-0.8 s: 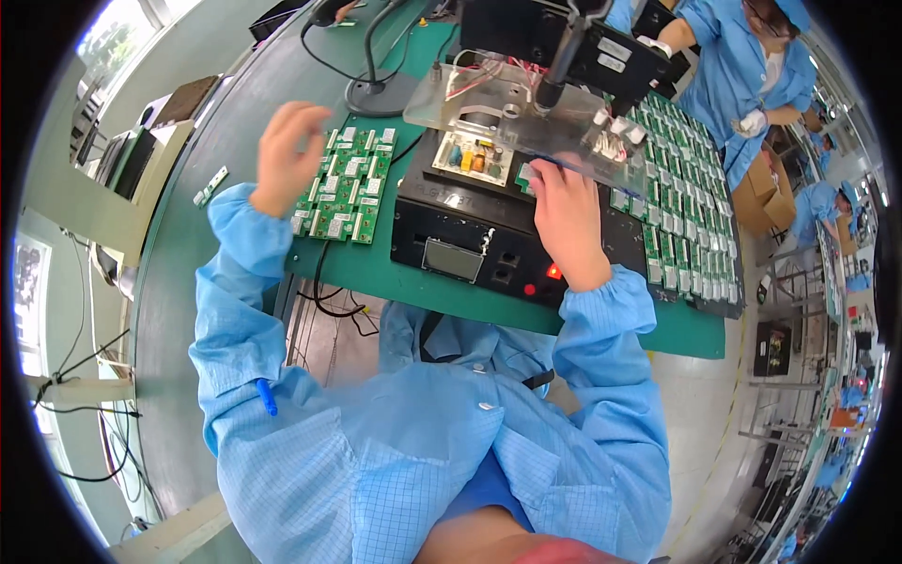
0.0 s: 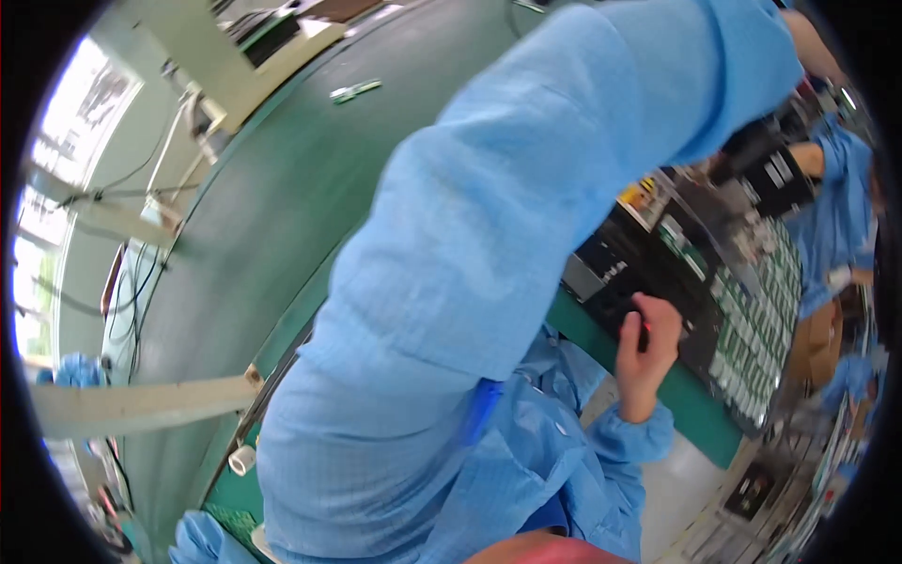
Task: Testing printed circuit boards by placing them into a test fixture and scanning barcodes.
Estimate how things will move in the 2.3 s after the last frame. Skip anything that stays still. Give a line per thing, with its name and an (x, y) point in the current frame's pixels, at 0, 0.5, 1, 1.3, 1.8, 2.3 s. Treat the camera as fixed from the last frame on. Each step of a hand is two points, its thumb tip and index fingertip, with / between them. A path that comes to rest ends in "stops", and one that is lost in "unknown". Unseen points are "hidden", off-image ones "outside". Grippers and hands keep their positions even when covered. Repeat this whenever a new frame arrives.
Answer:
left hand: outside (827, 153)/(833, 135) (711, 232)/(721, 234) (707, 221)/(704, 216) (692, 220)/(695, 215) (688, 218)/(694, 213)
right hand: (638, 311)/(644, 293) (662, 372)/(663, 361) (684, 335)/(689, 328) (730, 247)/(737, 241) (717, 237)/(719, 235) (715, 234)/(717, 236)

